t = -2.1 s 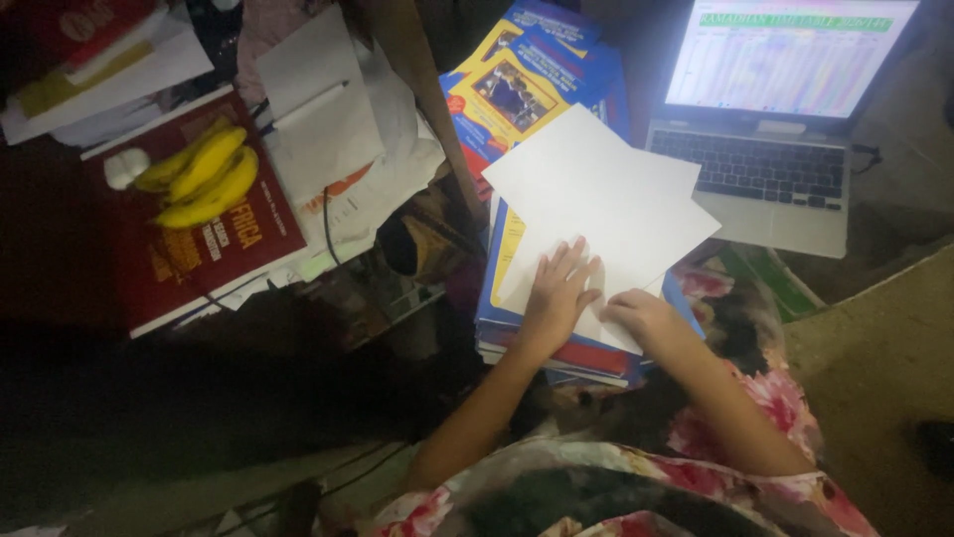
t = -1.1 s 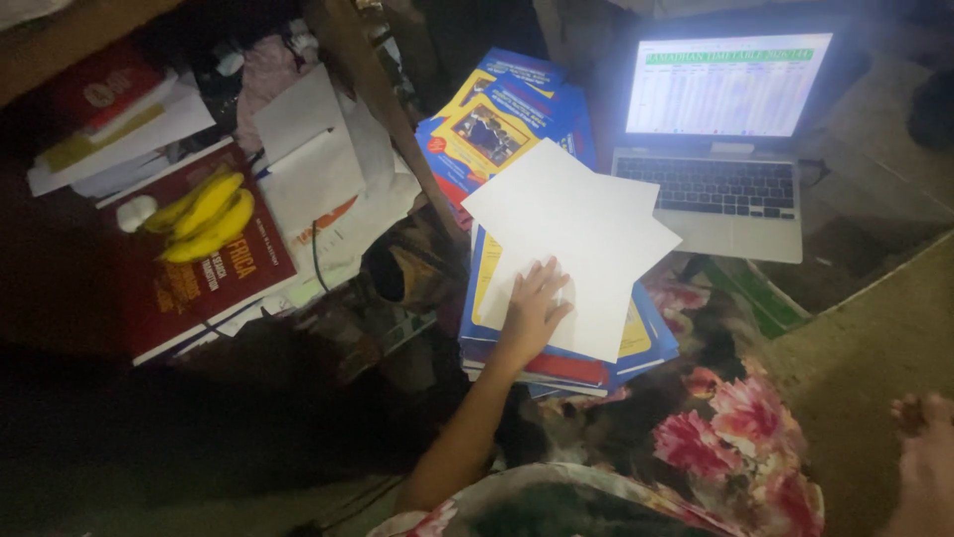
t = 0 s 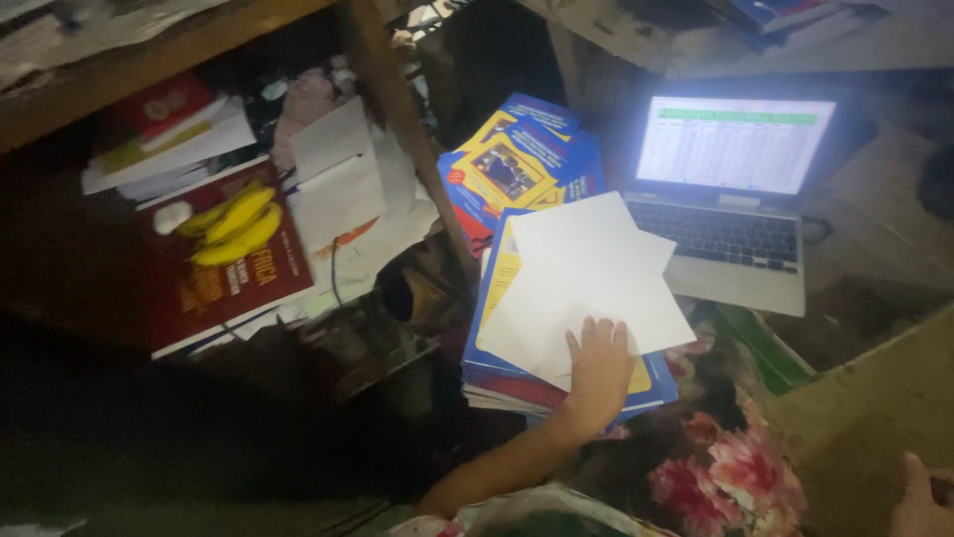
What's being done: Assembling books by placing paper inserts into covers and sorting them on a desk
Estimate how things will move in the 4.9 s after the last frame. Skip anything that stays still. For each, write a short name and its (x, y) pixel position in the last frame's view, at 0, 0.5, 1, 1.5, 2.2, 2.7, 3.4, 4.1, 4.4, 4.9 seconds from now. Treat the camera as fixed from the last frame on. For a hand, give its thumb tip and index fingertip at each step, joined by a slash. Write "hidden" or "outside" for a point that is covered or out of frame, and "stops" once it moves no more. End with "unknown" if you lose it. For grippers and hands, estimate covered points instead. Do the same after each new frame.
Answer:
blue and yellow front cover sheet with photo and white reverse: (599, 279) (532, 191) (555, 208) (643, 399) (744, 337) (560, 170) (500, 181) stops
pair of blue and yellow front cover sheets with white reverses: (534, 331) (534, 331) (534, 331) (534, 331) (534, 331) (534, 331) (534, 331) (578, 309) (578, 321) (576, 307)
left hand: (629, 356)/(622, 324) (505, 252)/(502, 245) (499, 220)/(479, 207) (571, 323)/(579, 301) (643, 356)/(643, 350) (480, 204)/(457, 169) (493, 250)/(504, 232) (490, 357)/(491, 346) (500, 352)/(494, 344) (509, 336)/(523, 318)
right hand: (908, 463)/(915, 468) (868, 433)/(860, 437) (720, 420)/(708, 416) (740, 436)/(705, 414) (699, 405)/(732, 394) (691, 404)/(687, 391) (716, 400)/(707, 407) (613, 389)/(625, 393) (626, 393)/(628, 384) (674, 367)/(679, 344)

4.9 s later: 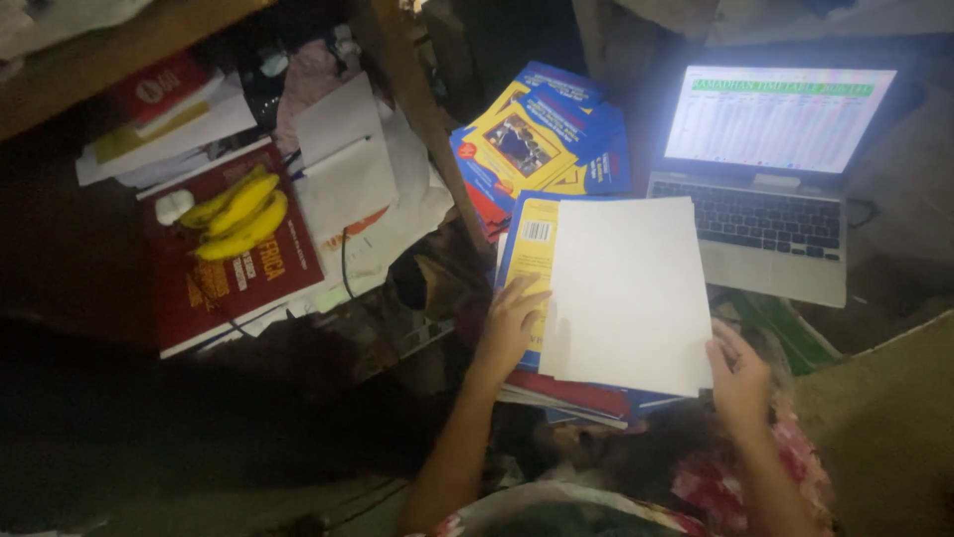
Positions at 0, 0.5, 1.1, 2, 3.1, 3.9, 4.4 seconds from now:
pair of blue and yellow front cover sheets with white reverses: (626, 294) (630, 282) (609, 277) (605, 276) (616, 282) stops
left hand: (533, 314)/(549, 295) (563, 316)/(567, 304) (569, 318)/(571, 289) (568, 318)/(572, 291) (571, 317)/(575, 292) (565, 315)/(569, 292) (526, 295)/(537, 271)
right hand: (711, 347)/(716, 323) (585, 338)/(581, 332) (569, 333)/(564, 330) (568, 331)/(560, 330) (572, 340)/(571, 331) (793, 345)/(802, 347) (927, 416)/(929, 432)

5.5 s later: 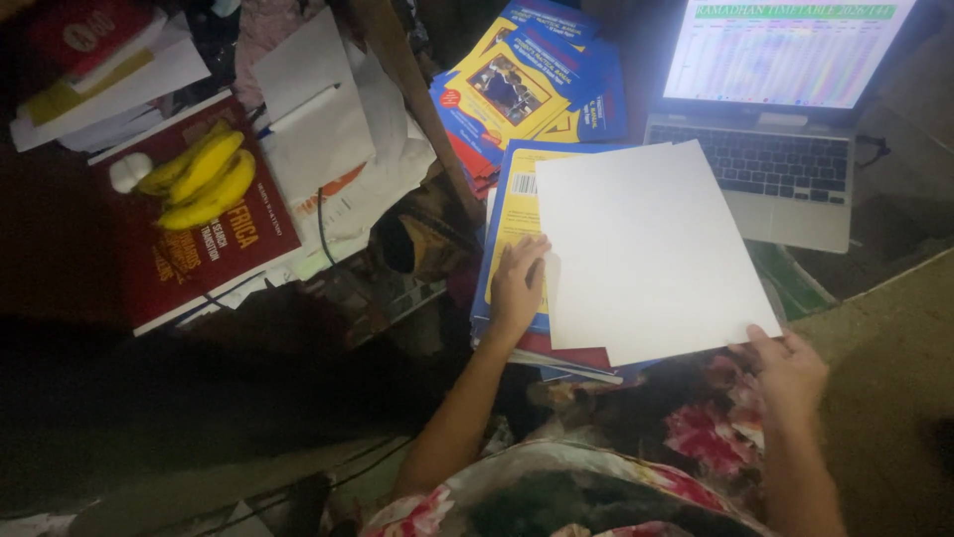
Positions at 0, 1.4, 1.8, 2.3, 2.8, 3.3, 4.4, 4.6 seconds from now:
pair of blue and yellow front cover sheets with white reverses: (653, 251) (587, 207) (652, 285) (665, 297) (686, 276) (623, 302) (674, 271) (703, 260)
left hand: (540, 262)/(549, 245) (544, 262)/(525, 247) (573, 300)/(564, 289) (539, 264)/(548, 269) (526, 258)/(533, 253) (539, 279)/(538, 262) (522, 252)/(518, 226) (629, 322)/(640, 290)
right hand: (752, 332)/(771, 332) (738, 337)/(741, 305) (776, 330)/(755, 322) (782, 349)/(796, 333) (784, 334)/(798, 322) (717, 336)/(738, 319) (755, 336)/(762, 322) (753, 349)/(761, 339)

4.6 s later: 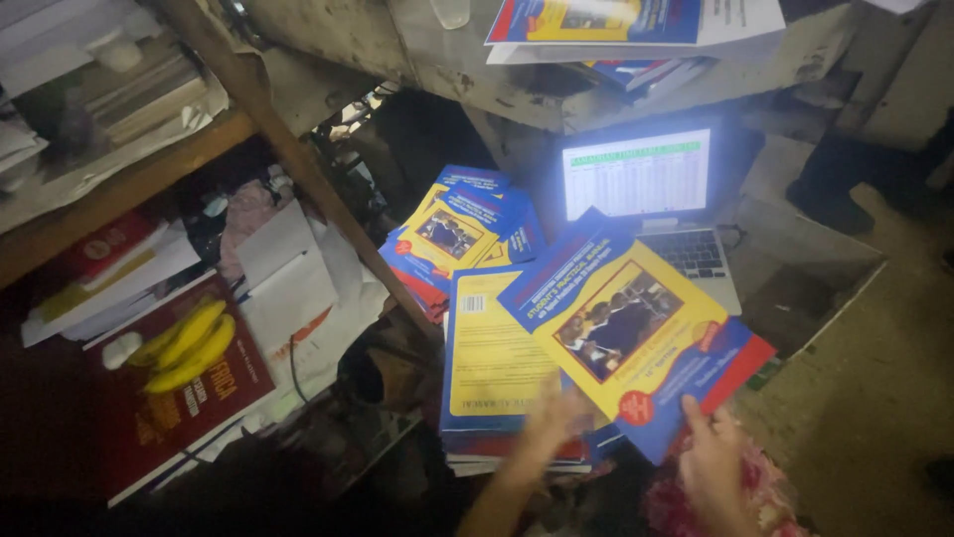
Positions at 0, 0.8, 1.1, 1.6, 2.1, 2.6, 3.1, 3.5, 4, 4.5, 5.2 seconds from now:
pair of blue and yellow front cover sheets with white reverses: (629, 331) (621, 328) (629, 321) (459, 193) (456, 222) stops
yellow back cover sheet with blue border and white reverse: (499, 351) (499, 351) (499, 351) (499, 351) (499, 351) (512, 334) (523, 303) (542, 294) (545, 352) (546, 351) (517, 326)
left hand: (575, 395)/(580, 365) (514, 369)/(538, 360) (589, 399)/(589, 384) (428, 247)/(402, 236) (453, 271)/(451, 258) (504, 266)/(502, 254) (464, 244)/(469, 251) (500, 366)/(500, 374) (514, 445)/(519, 435) (530, 438)/(525, 401) (442, 361)/(446, 370)
right hand: (689, 400)/(694, 390) (662, 401)/(664, 381) (649, 408)/(662, 380) (674, 390)/(670, 374) (693, 389)/(688, 374) (674, 388)/(664, 379) (678, 391)/(668, 382) (674, 397)/(664, 392) (645, 403)/(632, 402) (607, 430)/(602, 417) (647, 402)/(635, 395)

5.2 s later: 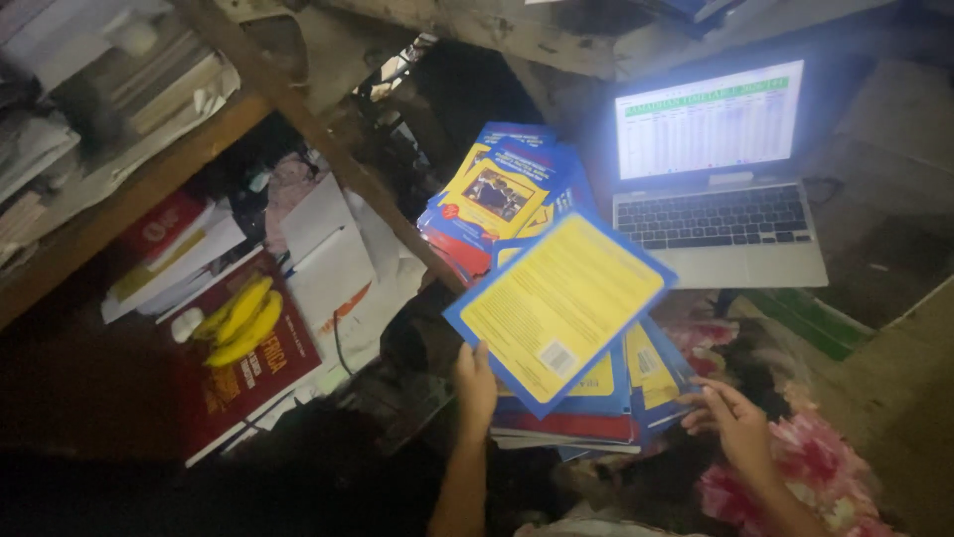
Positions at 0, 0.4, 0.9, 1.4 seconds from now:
yellow back cover sheet with blue border and white reverse: (560, 309) (604, 286) (485, 177) (494, 200)
left hand: (482, 344)/(487, 352) (535, 337)/(518, 310) (463, 247)/(458, 241) (556, 239)/(545, 220)
right hand: (706, 390)/(693, 382) (722, 386)/(710, 375) (724, 383)/(711, 373) (730, 389)/(718, 373)

